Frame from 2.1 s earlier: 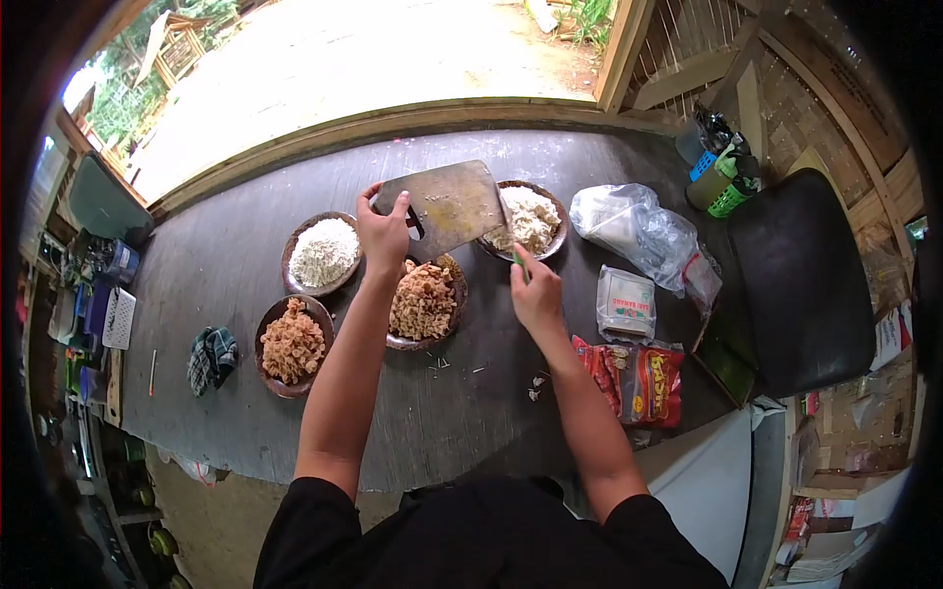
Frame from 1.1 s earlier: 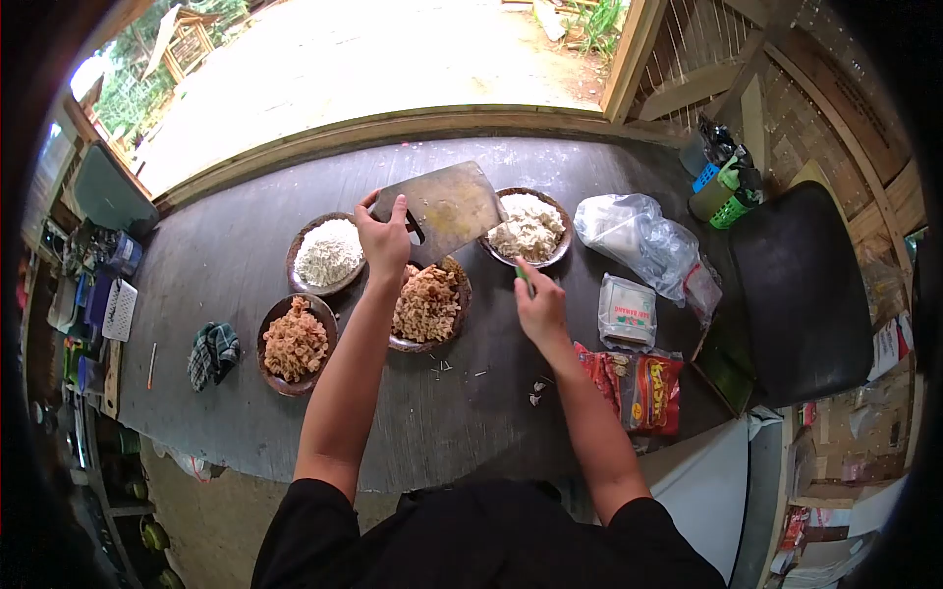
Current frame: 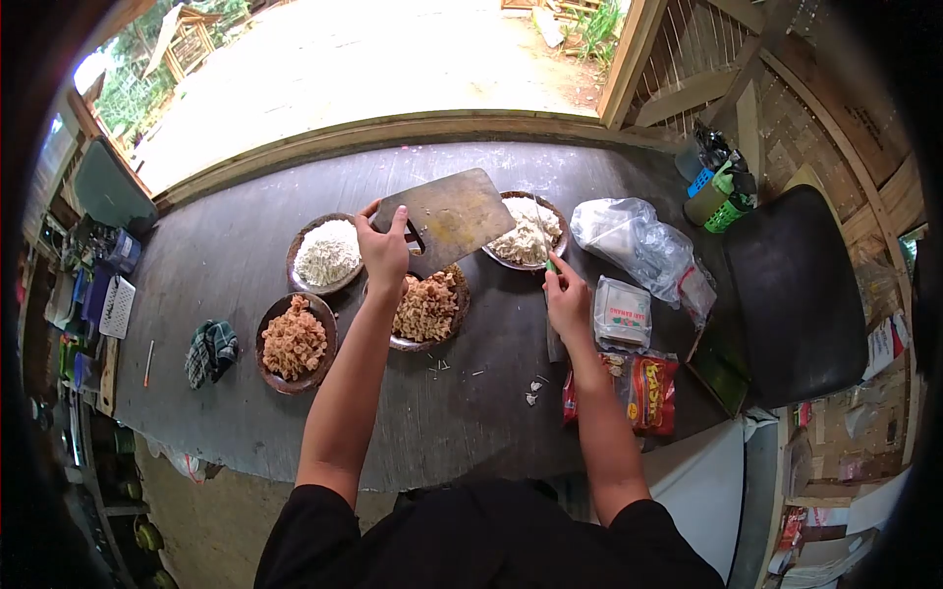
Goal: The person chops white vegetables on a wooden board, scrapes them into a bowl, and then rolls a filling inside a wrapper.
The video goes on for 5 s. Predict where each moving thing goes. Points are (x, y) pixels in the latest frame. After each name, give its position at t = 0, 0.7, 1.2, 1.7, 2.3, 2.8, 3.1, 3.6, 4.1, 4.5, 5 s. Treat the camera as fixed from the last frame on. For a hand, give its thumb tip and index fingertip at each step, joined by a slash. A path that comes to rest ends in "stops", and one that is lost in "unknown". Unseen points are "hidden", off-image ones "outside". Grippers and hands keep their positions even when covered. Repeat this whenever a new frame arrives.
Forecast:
wooden cutting board: (446, 219) (444, 350) (440, 416) (448, 410) (436, 394) stops
green-handled knife: (547, 249) (569, 345) (530, 410) (519, 401) (518, 395) (494, 363) stops
white wrapper sheet: hidden hidden hidden hidden hidden hidden hidden hidden (631, 335) (609, 371) (455, 397)
left hand: (399, 206)/(381, 201) (383, 354)/(362, 333) (385, 428)/(361, 411) (436, 457)/(389, 400) (431, 450)/(404, 398) (550, 395)/(553, 378) (609, 348)/(610, 338) (606, 336)/(609, 326) (624, 330)/(620, 329) (613, 351)/(608, 345) (445, 417)/(441, 416)
right hand: (548, 274)/(549, 258) (567, 377)/(577, 349) (538, 441)/(542, 419) (529, 428)/(532, 405) (528, 422)/(538, 399) (631, 360)/(632, 349) (630, 337)/(629, 328) (629, 340)/(630, 328) (641, 334)/(642, 332) (628, 361)/(629, 347) (482, 408)/(481, 404)

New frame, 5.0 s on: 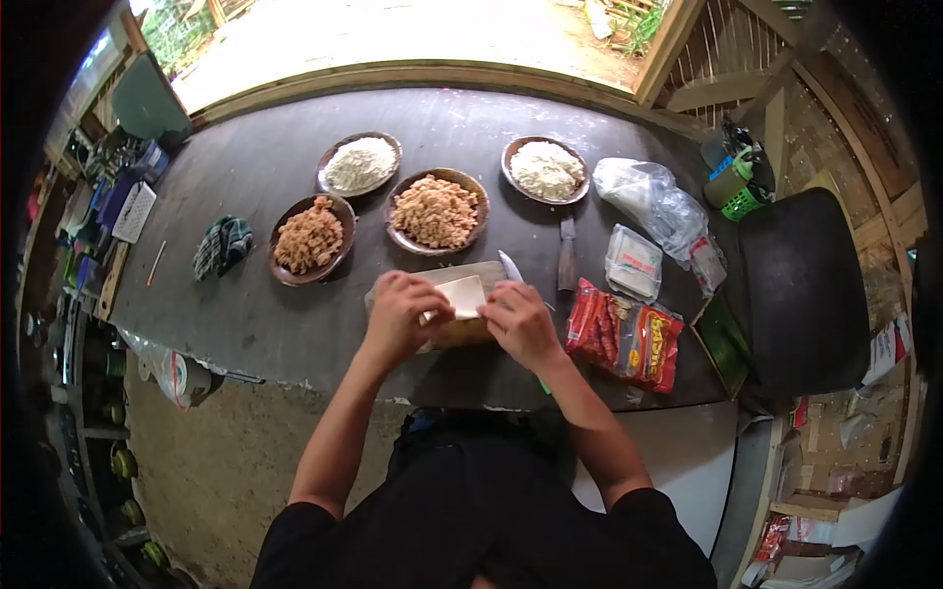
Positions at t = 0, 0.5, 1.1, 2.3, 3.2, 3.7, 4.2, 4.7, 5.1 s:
white wrapper sheet: (461, 297) (450, 316) (453, 319) (441, 316) (442, 319) stops
left hand: (448, 316)/(444, 313) (430, 320)/(427, 305) (454, 299)/(446, 284) (423, 294)/(418, 294) (429, 296)/(428, 291) (424, 306)/(421, 307) (430, 299)/(423, 296) (424, 311)/(421, 308) (428, 307)/(424, 305)
right hand: (486, 316)/(486, 311) (478, 318)/(483, 293) (469, 298)/(472, 282) (460, 296)/(462, 291) (460, 295)/(461, 289) (467, 310)/(460, 303) (463, 301)/(462, 294) (467, 312)/(463, 306) (467, 305)/(466, 300)

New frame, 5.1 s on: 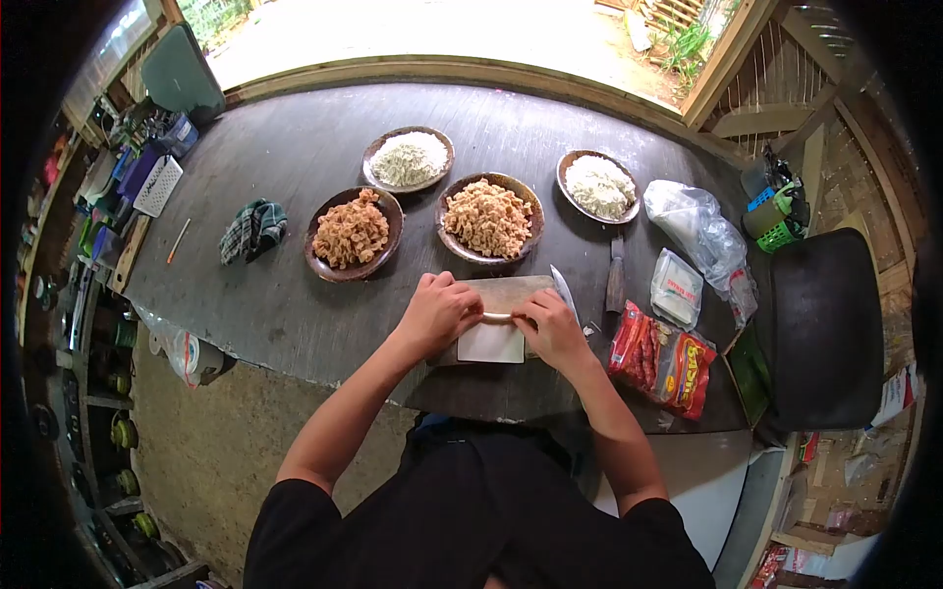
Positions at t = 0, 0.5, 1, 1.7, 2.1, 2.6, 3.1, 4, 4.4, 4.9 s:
green-handled knife: (566, 296) (566, 296) (566, 296) (566, 296) (566, 296) (566, 296) (566, 296) (566, 296) (566, 296) (600, 402)
white wrapper sheet: (492, 336) (493, 337) (494, 333) (494, 334) (499, 337) (496, 337) (497, 342) (498, 349) (508, 354) (514, 345)
left hand: (478, 318)/(473, 315) (472, 328)/(473, 324) (474, 319)/(471, 314) (477, 325)/(471, 321) (476, 339)/(471, 336) (481, 335)/(479, 330) (483, 348)/(477, 341) (487, 351)/(480, 348) (505, 356)/(499, 349) (517, 353)/(509, 347)
right hand: (518, 319)/(517, 314) (520, 331)/(516, 325) (521, 325)/(520, 319) (521, 326)/(517, 320) (523, 341)/(518, 333) (521, 336)/(519, 329) (516, 343)/(517, 336) (521, 353)/(515, 347) (526, 372)/(518, 359) (576, 373)/(584, 345)

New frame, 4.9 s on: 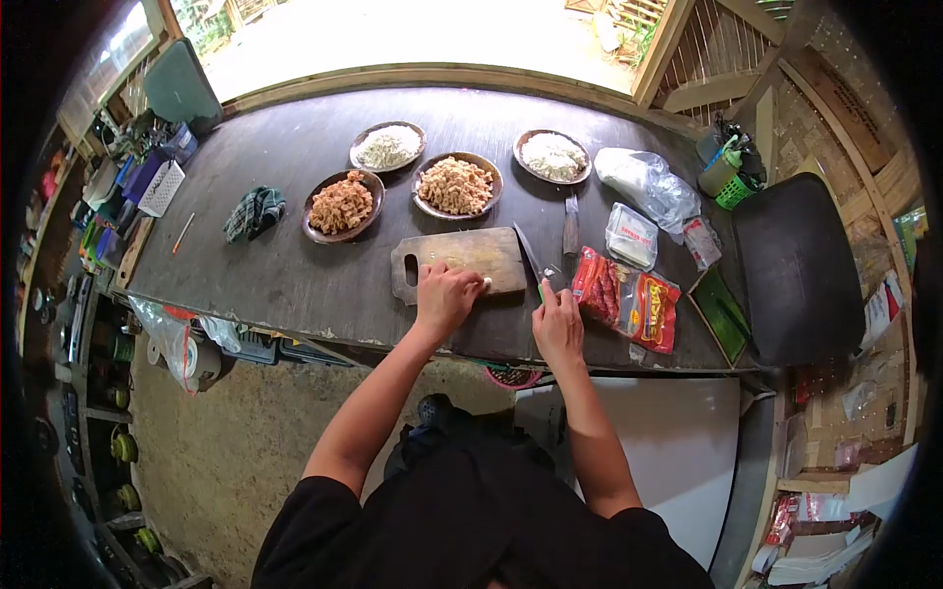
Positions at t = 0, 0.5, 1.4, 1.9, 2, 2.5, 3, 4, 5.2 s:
green-handled knife: (538, 275) (483, 298) (475, 304) stops
white wrapper sheet: (480, 281) (461, 268) (453, 267) stops
left hand: (484, 288)/(476, 284) (463, 273)/(462, 268) (455, 272)/(452, 268) stops
right hand: (540, 307)/(544, 280) (503, 347)/(499, 316) (488, 348)/(484, 313) (493, 340)/(490, 308) (490, 343)/(487, 312) (489, 340)/(487, 306) (485, 339)/(482, 305) stops

